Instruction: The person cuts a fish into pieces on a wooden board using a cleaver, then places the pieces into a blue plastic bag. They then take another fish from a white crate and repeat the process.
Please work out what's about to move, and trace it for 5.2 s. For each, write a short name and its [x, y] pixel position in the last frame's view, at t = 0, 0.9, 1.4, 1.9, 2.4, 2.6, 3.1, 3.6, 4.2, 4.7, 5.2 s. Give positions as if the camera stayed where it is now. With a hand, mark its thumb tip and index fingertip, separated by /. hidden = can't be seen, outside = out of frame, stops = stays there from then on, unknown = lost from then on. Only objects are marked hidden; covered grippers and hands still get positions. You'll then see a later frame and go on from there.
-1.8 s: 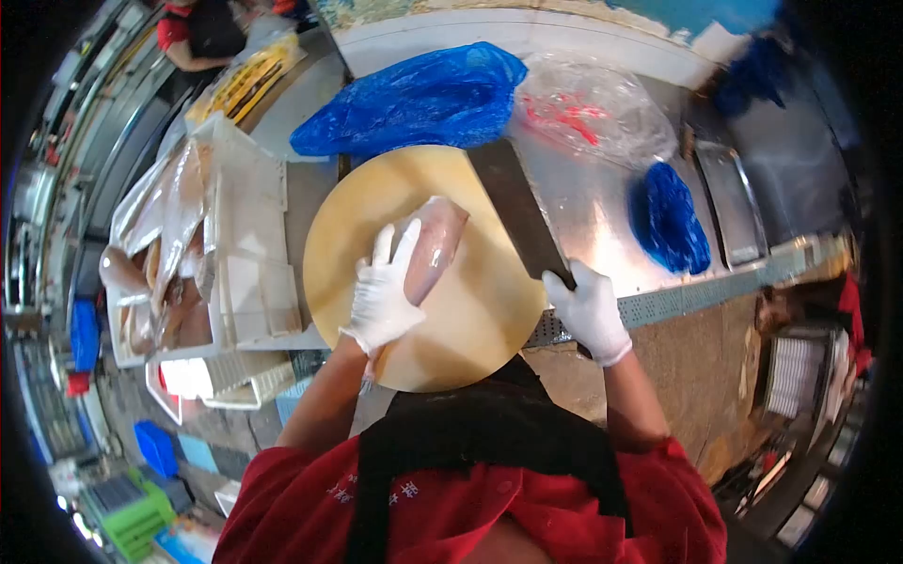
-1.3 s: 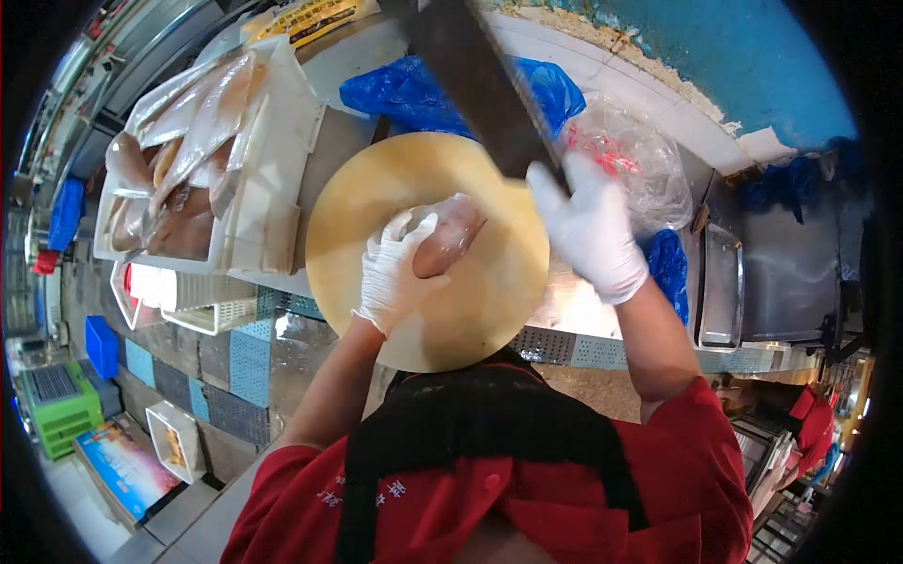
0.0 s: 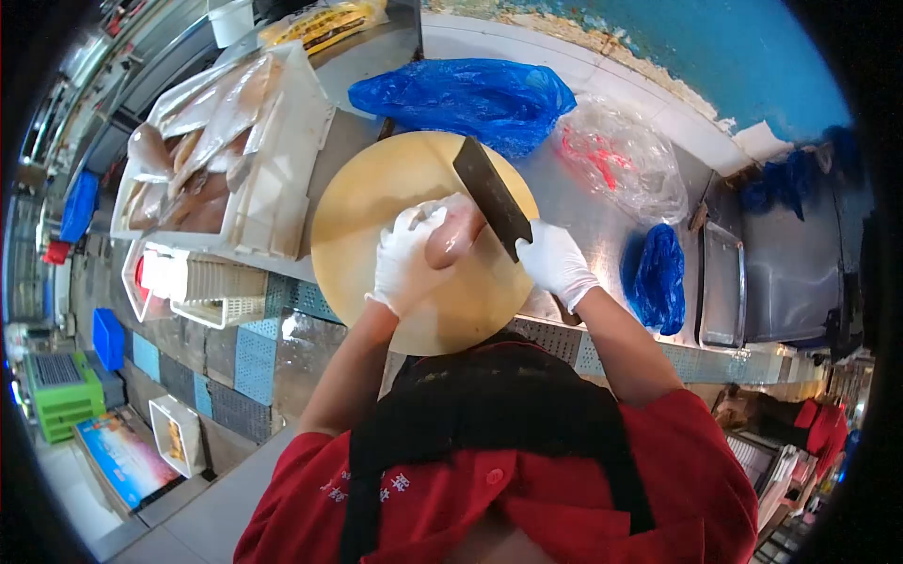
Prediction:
cleaver with wooden handle: [497, 202] [475, 219] [462, 147] [430, 198] [502, 136] [392, 116] [429, 23] [430, 172] [410, 172] [413, 198] [393, 215]
pale headless fish: [443, 237] [432, 235] [436, 229] [429, 231] [423, 232] [421, 228] [425, 224] [418, 229] [417, 233] [412, 245] [425, 220]
left hand: [449, 266]/[440, 210] [444, 267]/[399, 204] [446, 264]/[395, 201] [441, 264]/[384, 207] [428, 279]/[374, 225] [429, 276]/[376, 226] [435, 255]/[384, 206] [427, 259]/[380, 218] [411, 271]/[387, 241] [405, 283]/[389, 260] [397, 291]/[382, 270]
right hand: [518, 239]/[531, 234] [504, 258]/[519, 257] [498, 191]/[501, 175] [469, 244]/[483, 243] outside [452, 182]/[469, 175] [444, 43]/[475, 57] [467, 211]/[486, 200] [449, 200]/[469, 198] [458, 227]/[472, 216] [439, 242]/[455, 234]

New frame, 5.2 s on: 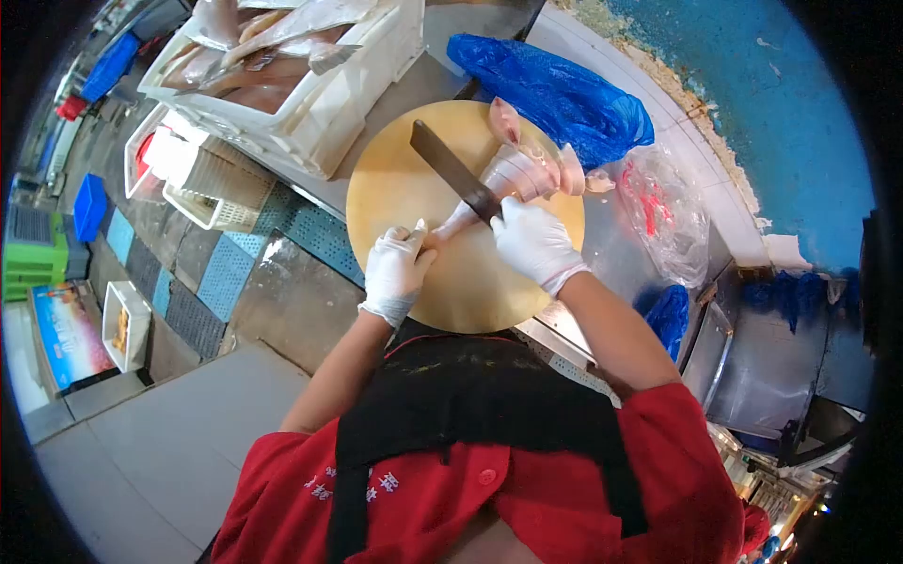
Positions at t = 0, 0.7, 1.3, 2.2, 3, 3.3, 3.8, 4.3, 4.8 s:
cleaver with wooden handle: [457, 172] [452, 122] [453, 273] [464, 278] stops
pale headless fish: [491, 190] [472, 211] [516, 182] [520, 181] [518, 174] [518, 174] [518, 174] [518, 174] [507, 175]
large blue plastic bag: [557, 96] [557, 96] [557, 96] [557, 96] [557, 96] [557, 96] [564, 101] [564, 83] [578, 83]
small fish offcut: [598, 182] [598, 182] [598, 182] [598, 182] [598, 182] [598, 182] [598, 182] [654, 95] hidden
left hand: [432, 249]/[424, 222] [420, 252]/[412, 250] [296, 170]/[282, 193] [468, 199]/[470, 192] [582, 214]/[610, 200] [597, 222]/[612, 208] [556, 95]/[569, 88] [541, 51]/[575, 45] [496, 150]/[529, 137]
right hand: [496, 216]/[512, 216] [497, 195]/[516, 199] [513, 314]/[518, 305] [530, 245]/[530, 239] [589, 240]/[572, 214] [616, 248]/[591, 218] [661, 184]/[661, 166] [616, 113]/[622, 87] [535, 179]/[537, 139]

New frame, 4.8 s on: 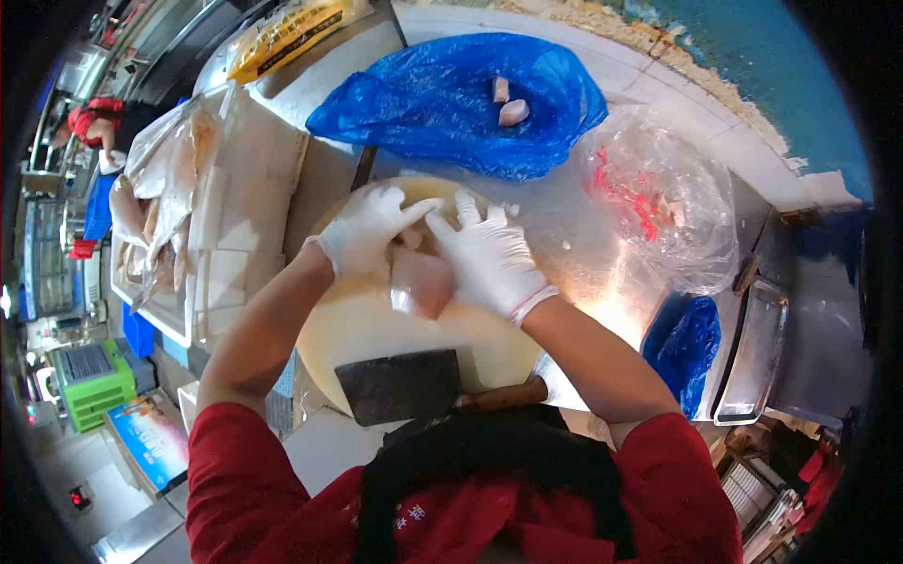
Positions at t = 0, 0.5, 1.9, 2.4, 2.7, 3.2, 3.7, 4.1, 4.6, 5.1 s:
cleaver with wooden handle: [409, 386] [409, 386] [409, 386] [409, 386] [409, 386] [407, 387] [410, 371] [476, 318] [300, 272] [395, 318]
pale headless fish: [422, 268] [424, 282] [491, 106] [490, 97] stops
pale headless fish: [181, 176] [181, 176] [181, 176] [181, 176] [181, 176] [211, 157] [127, 263] [391, 360] [391, 358] [388, 365]
large blue plastic bag: [466, 104] [466, 104] [466, 104] [465, 86] [441, 102] [450, 117] stops
left hand: [399, 245]/[433, 206] [398, 280]/[400, 262] [453, 88]/[458, 64] [390, 55]/[402, 38] [183, 201]/[186, 171] [181, 228]/[180, 217] [131, 375]/[140, 346] [367, 410]/[342, 387] [361, 402]/[343, 391] [360, 406]/[343, 393]
right hand: [454, 262]/[438, 212] [444, 251]/[413, 226] [491, 77]/[477, 62] [531, 113]/[542, 102] [528, 166]/[521, 156] [464, 422]/[444, 366] [464, 421]/[463, 360] [505, 373]/[516, 365] [342, 376]/[369, 356] [447, 368]/[457, 366]

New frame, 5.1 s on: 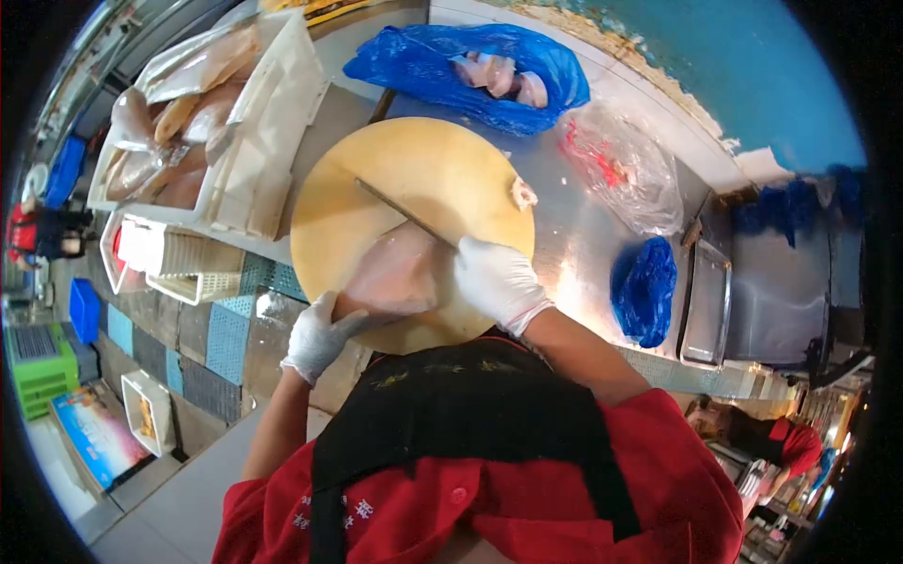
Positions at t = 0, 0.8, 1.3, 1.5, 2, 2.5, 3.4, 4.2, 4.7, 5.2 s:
cleaver with wooden handle: [412, 219] [443, 187] [424, 195] [423, 157] [409, 190] [565, 15] [411, 200] [402, 178] [385, 201] [420, 25]
pale headless fish: [392, 276] [407, 252] [407, 246] [412, 246] [405, 251] [410, 236] [403, 234] [405, 232] [403, 231] [424, 216]
left hand: [365, 314]/[342, 308] [381, 278]/[358, 246] [387, 271]/[363, 241] [390, 274]/[366, 245] [382, 280]/[358, 252] [392, 260]/[373, 251] [394, 271]/[372, 254] [404, 254]/[379, 244] [398, 263]/[382, 255] [398, 262]/[374, 236]
right hand: [462, 260]/[469, 262] [479, 219]/[495, 221] [455, 232]/[476, 223] [468, 187]/[483, 184] [450, 230]/[469, 228] outside [455, 238]/[471, 232] [449, 208]/[468, 194] [435, 238]/[450, 233] [410, 90]/[438, 67]

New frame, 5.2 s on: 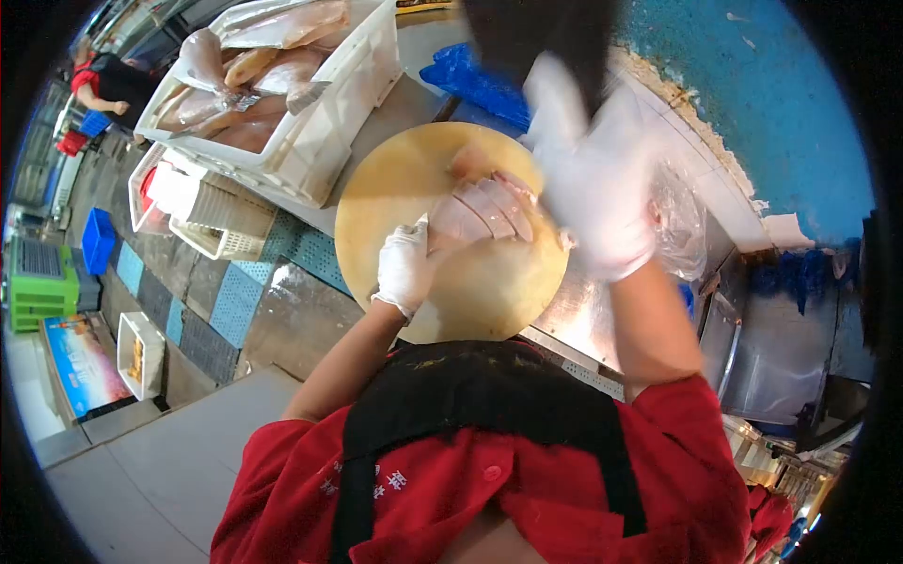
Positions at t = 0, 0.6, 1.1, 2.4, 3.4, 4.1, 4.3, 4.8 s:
cleaver with wooden handle: [543, 42] [496, 51] [497, 65] [404, 247] [460, 308] stops
pale headless fish: [477, 214] [485, 208] [491, 206] [492, 204] [507, 199] [518, 200] [537, 197] [537, 197]
small fish offcut: [565, 228] [565, 228] [565, 228] [565, 228] hidden [663, 225] stops
left hand: [443, 253]/[423, 223] [447, 253]/[431, 217] [425, 272]/[419, 249] [413, 281]/[410, 281] [470, 269]/[487, 235] [459, 266]/[476, 256] [487, 270]/[495, 262] [574, 184]/[570, 151]
right hand: [528, 93]/[547, 81] [498, 90]/[530, 98] [505, 95]/[529, 94] [450, 280]/[466, 275] [547, 249]/[562, 218] [671, 224]/[668, 224] [650, 254]/[639, 253] [614, 230]/[618, 215]

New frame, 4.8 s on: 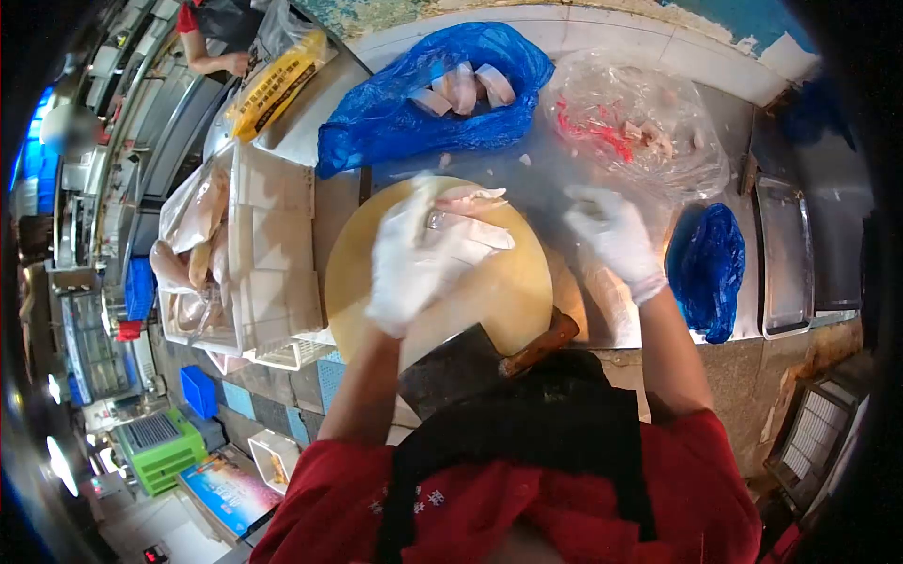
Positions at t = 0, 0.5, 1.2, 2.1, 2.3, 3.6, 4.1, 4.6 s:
cleaver with wooden handle: [459, 369] [459, 369] [459, 369] [459, 369] [459, 369] [452, 370] [442, 356] [475, 285]
pale headless fish: [463, 237] [439, 250] [464, 213] [448, 86] stops
pale headless fish: [202, 209] [202, 209] [202, 209] [202, 209] [202, 209] [215, 202] [109, 264] [406, 336]
large blue plastic bag: [437, 96] [437, 96] [437, 96] [446, 111] [435, 104] [437, 117] stops
left hand: [470, 224]/[450, 184] [445, 279]/[406, 238] [446, 159]/[445, 138] [406, 245]/[409, 215] [456, 174]/[462, 161] [208, 238]/[185, 206] [141, 337]/[144, 316] [396, 373]/[411, 369]
right hand: [572, 218]/[574, 191] [476, 261]/[429, 206] [455, 138]/[437, 140] [506, 166]/[497, 153] [496, 179]/[488, 174] [508, 393]/[478, 344] [498, 385]/[476, 330] [511, 328]/[525, 338]

